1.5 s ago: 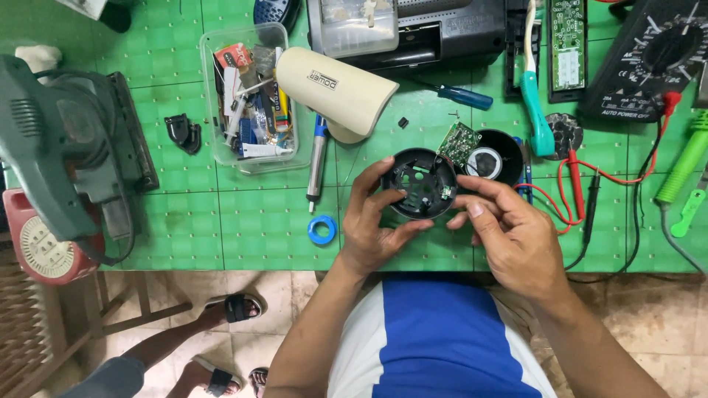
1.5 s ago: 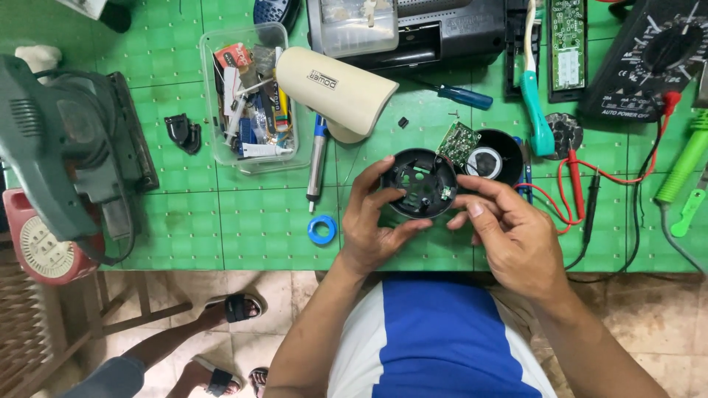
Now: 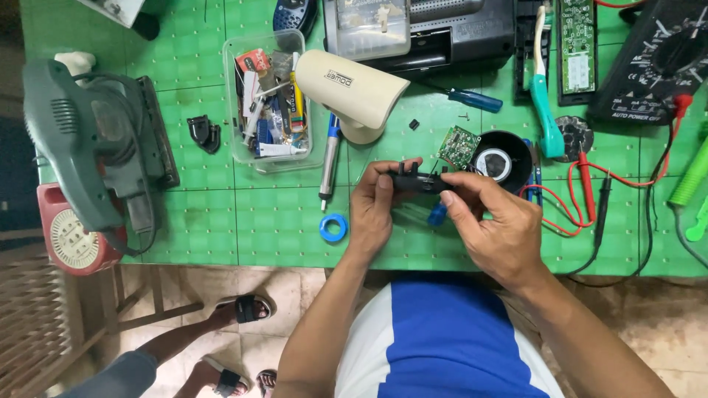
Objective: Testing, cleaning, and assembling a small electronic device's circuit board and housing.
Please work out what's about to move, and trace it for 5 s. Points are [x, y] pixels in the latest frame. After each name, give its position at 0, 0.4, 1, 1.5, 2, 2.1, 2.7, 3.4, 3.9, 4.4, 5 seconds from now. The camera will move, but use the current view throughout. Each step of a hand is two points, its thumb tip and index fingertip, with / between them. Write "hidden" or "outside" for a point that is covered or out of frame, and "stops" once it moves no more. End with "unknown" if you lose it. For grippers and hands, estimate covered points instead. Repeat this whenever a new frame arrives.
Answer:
left hand: [387, 174]/[409, 168] [386, 175]/[406, 154] [386, 175]/[405, 152] [387, 173]/[406, 153] [384, 163]/[410, 157] [384, 164]/[410, 157] [407, 164]/[414, 161] [412, 169]/[414, 159] [414, 172]/[411, 159] [409, 175]/[406, 154] [406, 176]/[407, 167]
right hand: [448, 190]/[446, 176] [446, 196]/[445, 184] [446, 195]/[446, 183] [447, 194]/[446, 182] [446, 187]/[445, 176] [446, 188]/[445, 176] [442, 191]/[426, 182] [431, 196]/[433, 190] [428, 197]/[433, 191] [454, 212]/[460, 213] [527, 86]/[563, 77]

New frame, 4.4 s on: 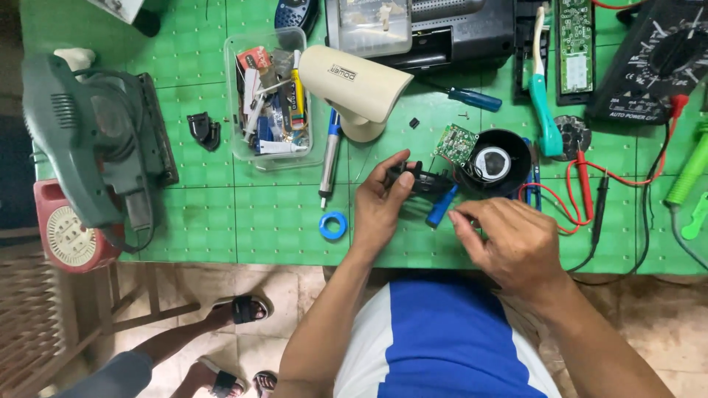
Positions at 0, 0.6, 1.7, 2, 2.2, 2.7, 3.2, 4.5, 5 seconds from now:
teal and white toothbrush: [539, 85] [539, 75] [492, 216] [475, 223] [480, 218] [475, 220] [474, 220] [477, 219] [512, 216]
left hand: [408, 172]/[406, 152] [406, 173]/[407, 165] [411, 174]/[404, 174] [412, 174]/[403, 173] [413, 175]/[404, 175] [412, 175]/[404, 174] [412, 175]/[405, 173] [414, 178]/[404, 174] [429, 199]/[404, 175]
right hand: [453, 209]/[460, 209] [526, 85]/[560, 76] [494, 221]/[487, 198] [481, 223]/[473, 203] [488, 223]/[480, 201] [481, 225]/[472, 203] [481, 222]/[474, 201] [482, 225]/[476, 204] [522, 224]/[516, 205]

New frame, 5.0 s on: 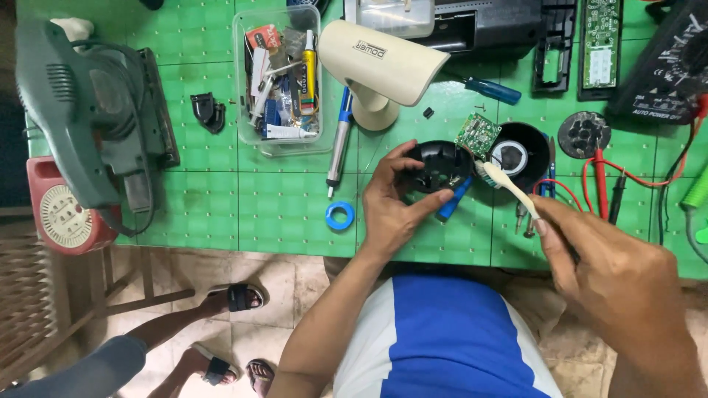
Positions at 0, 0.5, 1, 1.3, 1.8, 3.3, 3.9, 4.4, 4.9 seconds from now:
round black plastic housing cover: [436, 167] [430, 167] [428, 167] [429, 169] [430, 168] [423, 163] [427, 162] [424, 163] [421, 162]
teal and white toothbrush: [535, 214] [522, 210] [526, 202] [630, 168] [532, 207] [501, 214] outside [667, 217] [641, 205]
left hand: [446, 193]/[420, 167] [453, 199]/[419, 170] [448, 197]/[414, 166] [431, 186]/[407, 166] [452, 203]/[417, 174] [425, 178]/[406, 171] [427, 188]/[404, 167] stops
right hand: [543, 223]/[537, 203] [523, 214]/[516, 197] [531, 207]/[523, 189] [632, 172]/[627, 148] [534, 214]/[528, 197] [501, 221]/[499, 201] [705, 240]/outside [652, 213]/[666, 217] [563, 223]/[574, 222]

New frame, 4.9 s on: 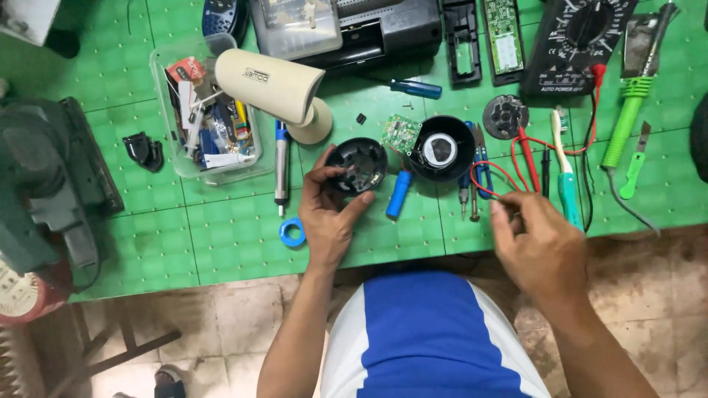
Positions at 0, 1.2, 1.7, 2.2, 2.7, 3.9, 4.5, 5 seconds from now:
thin metal precision screwdriver: [473, 201] [462, 207] [494, 201] [457, 194] [406, 179] [397, 181] stops
left hand: [368, 193]/[339, 174] [371, 195]/[339, 175] [373, 198]/[342, 178] [377, 197]/[346, 178] [380, 199]/[346, 178] [382, 198]/[352, 186] stops
right hand: [499, 201]/[508, 198] [499, 234]/[481, 224] [535, 230]/[513, 200] [465, 199]/[471, 189] [411, 181]/[441, 182] [401, 182]/[438, 185] [394, 175]/[437, 183] [400, 176]/[436, 177]

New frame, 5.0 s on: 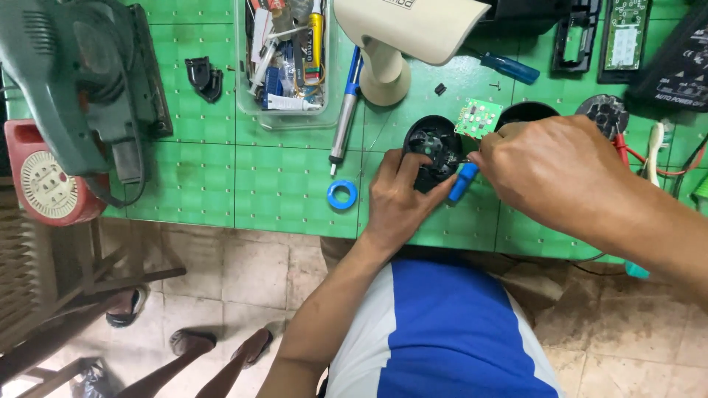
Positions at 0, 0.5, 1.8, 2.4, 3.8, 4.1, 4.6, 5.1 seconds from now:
right hand: [479, 158]/[518, 168] [477, 161]/[515, 164] [489, 155]/[528, 180] [481, 156]/[530, 183] [479, 163]/[518, 167] [476, 166]/[510, 165] [478, 170]/[509, 161] [482, 170]/[502, 155]

